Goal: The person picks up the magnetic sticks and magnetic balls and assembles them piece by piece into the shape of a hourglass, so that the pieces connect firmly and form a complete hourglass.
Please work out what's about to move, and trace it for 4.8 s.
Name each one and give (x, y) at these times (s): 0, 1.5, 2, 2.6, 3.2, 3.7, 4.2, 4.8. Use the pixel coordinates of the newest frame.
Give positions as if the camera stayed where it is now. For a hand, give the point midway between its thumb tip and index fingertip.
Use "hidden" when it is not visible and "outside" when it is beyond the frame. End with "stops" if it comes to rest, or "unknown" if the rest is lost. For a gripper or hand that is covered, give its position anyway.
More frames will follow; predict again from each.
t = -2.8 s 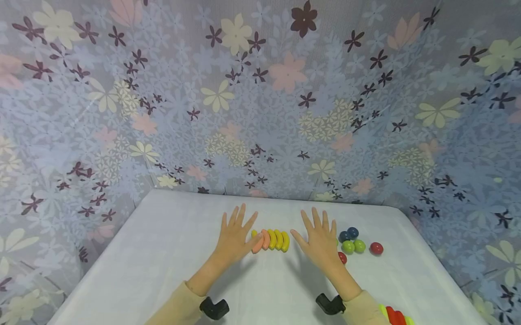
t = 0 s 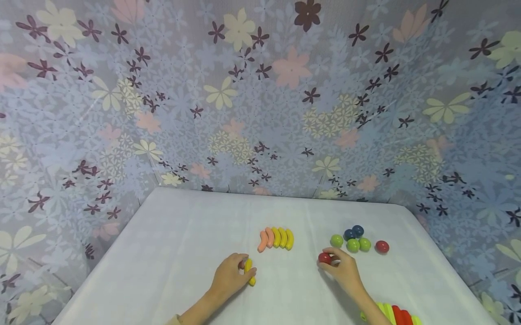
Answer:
yellow curved magnetic stick: (250, 272) (250, 283) (251, 288) (251, 286) (251, 285) (252, 287) (257, 290) (266, 292)
yellow curved magnetic stick: (290, 239) (290, 239) (290, 239) (291, 237) (293, 239) (269, 256) (268, 260) (260, 261)
red magnetic ball: (324, 259) (263, 263) (256, 264) (253, 261) (251, 261) (253, 262) (254, 267) (253, 277)
right hand: (327, 255) (268, 261) (278, 246) (298, 235) (301, 240) (279, 253) (279, 253) (322, 226)

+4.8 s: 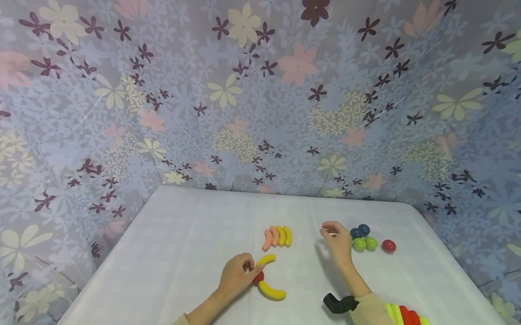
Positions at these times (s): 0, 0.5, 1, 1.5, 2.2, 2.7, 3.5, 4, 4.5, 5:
yellow curved magnetic stick: (271, 292) (272, 293) (270, 293) (270, 293) (272, 293) (273, 298) (277, 299) (279, 295) (278, 296) (283, 296)
yellow curved magnetic stick: (265, 261) (266, 260) (265, 259) (264, 257) (264, 258) (259, 263) (255, 269) (254, 271) (254, 270) (255, 276)
yellow curved magnetic stick: (288, 236) (288, 236) (288, 236) (288, 236) (288, 236) (288, 236) (292, 236) (293, 247) (281, 257) (282, 258)
red magnetic ball: (258, 277) (257, 277) (256, 277) (256, 277) (257, 278) (255, 284) (258, 292) (259, 290) (259, 291) (263, 295)
green magnetic ball: (342, 239) (341, 239) (329, 238) (309, 240) (280, 254) (273, 258) (267, 259) stops
left hand: (266, 265) (271, 258) (272, 257) (272, 255) (272, 255) (273, 257) stops
right hand: (328, 226) (344, 229) (336, 235) (316, 237) (286, 251) (286, 248) (302, 238) (304, 251) (293, 258) (305, 249)

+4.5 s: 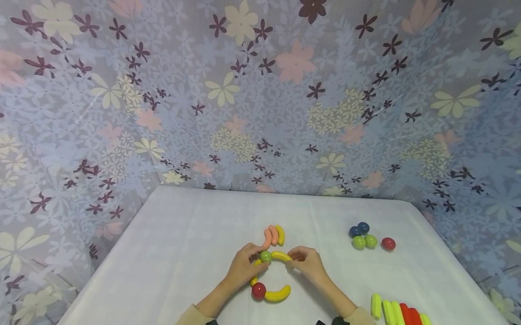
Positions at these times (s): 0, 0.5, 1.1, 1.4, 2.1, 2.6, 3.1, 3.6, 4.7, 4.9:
yellow curved magnetic stick: (278, 295) (283, 295) (292, 297) (291, 297) (288, 297) (287, 296) (286, 294) (286, 293) (287, 288) (288, 287)
yellow curved magnetic stick: (254, 270) (255, 275) (260, 288) stops
red magnetic ball: (259, 291) (263, 294) (273, 303) (273, 302) (270, 304) (270, 303) (269, 302) (269, 301) (270, 300) (273, 299)
green magnetic ball: (265, 257) (264, 258) (263, 264) (262, 265) (259, 265) (258, 264) stops
green magnetic ball: (358, 242) (358, 242) hidden hidden (359, 245) (353, 247) (326, 250) (288, 262) stops
right hand: (293, 257) (304, 248) (352, 230) (357, 231) (365, 240) (359, 244) (332, 247) (295, 259) (293, 272) (294, 269)

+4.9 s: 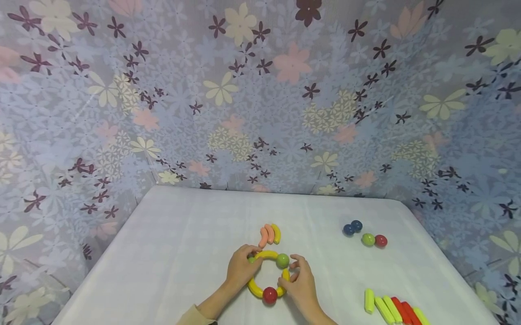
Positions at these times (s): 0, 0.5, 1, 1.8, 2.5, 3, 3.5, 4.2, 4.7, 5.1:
lime straight magnetic stick: (384, 310) (384, 310) (384, 310) (381, 300) (380, 303) (376, 293) (334, 262) (291, 252) stops
right hand: (290, 266) (294, 265) (322, 266) (380, 288) (382, 295) (379, 279) (340, 250) (296, 243) (301, 246) (340, 259)

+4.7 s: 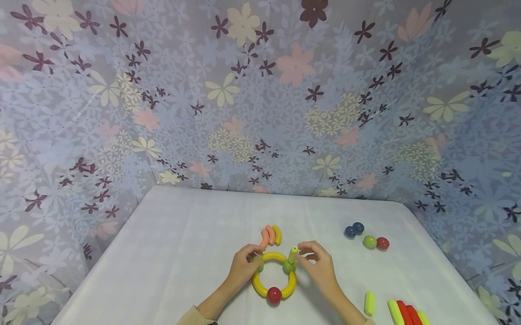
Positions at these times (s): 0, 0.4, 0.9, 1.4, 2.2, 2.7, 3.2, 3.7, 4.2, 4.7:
yellow curved magnetic stick: (291, 285) (291, 285) (291, 285) (291, 285) (291, 285) (291, 285) (291, 281) (291, 277) (292, 273) (288, 264)
yellow curved magnetic stick: (257, 284) (257, 284) (257, 284) (257, 284) (257, 284) (257, 284) (257, 284) (257, 284) (261, 291) (274, 294)
yellow curved magnetic stick: (274, 256) (274, 256) (274, 256) (274, 256) (274, 256) (274, 256) (274, 256) (274, 256) (267, 257) (262, 260)
red magnetic ball: (274, 295) (274, 295) (274, 295) (274, 295) (274, 295) (274, 295) (274, 295) (272, 296) (280, 294) (290, 285)
green magnetic ball: (259, 265) (259, 265) (259, 265) (259, 265) (259, 265) (259, 265) (259, 265) (260, 267) (257, 274) (257, 282)
green magnetic ball: (289, 266) (289, 266) (289, 266) (289, 266) (289, 266) (289, 266) (289, 266) (289, 266) (283, 262) (275, 256)
lime straight magnetic stick: (292, 255) (292, 255) (292, 255) (292, 255) (292, 255) (292, 255) (292, 255) (292, 255) (285, 250) (274, 244)
lime straight magnetic stick: (370, 303) (370, 303) (370, 303) (363, 298) (303, 279) (278, 285) (278, 285) (277, 289) (285, 285) (295, 275)
right hand: (303, 249) (342, 262) (372, 287) (365, 287) (309, 268) (283, 275) (279, 284) (276, 288) (285, 286) (298, 280)

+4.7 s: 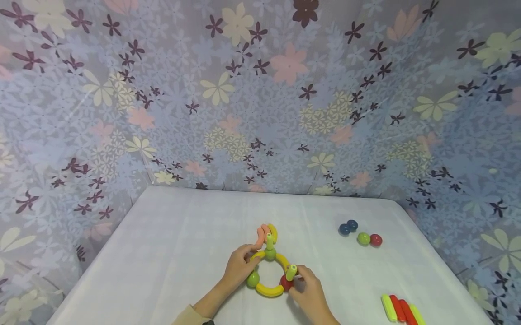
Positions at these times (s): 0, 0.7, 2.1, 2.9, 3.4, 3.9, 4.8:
yellow curved magnetic stick: (283, 262) (280, 256) (273, 249) stops
yellow curved magnetic stick: (269, 292) (281, 289) (288, 274) stops
yellow curved magnetic stick: (257, 258) (255, 270) stops
red magnetic ball: (286, 283) (290, 271) (286, 257) stops
green magnetic ball: (252, 280) (261, 286) (273, 283) stops
green magnetic ball: (270, 254) (264, 254) (259, 255) stops
lime straight magnetic stick: (269, 242) (261, 245) stops
lime straight magnetic stick: (291, 273) (293, 262) (290, 246) stops
lime straight magnetic stick: (389, 308) (389, 308) (389, 308) (389, 308) (389, 308) (388, 304) (380, 300)
right hand: (294, 277) (296, 264) (293, 247) (348, 253) (397, 295) (396, 299) (384, 296)

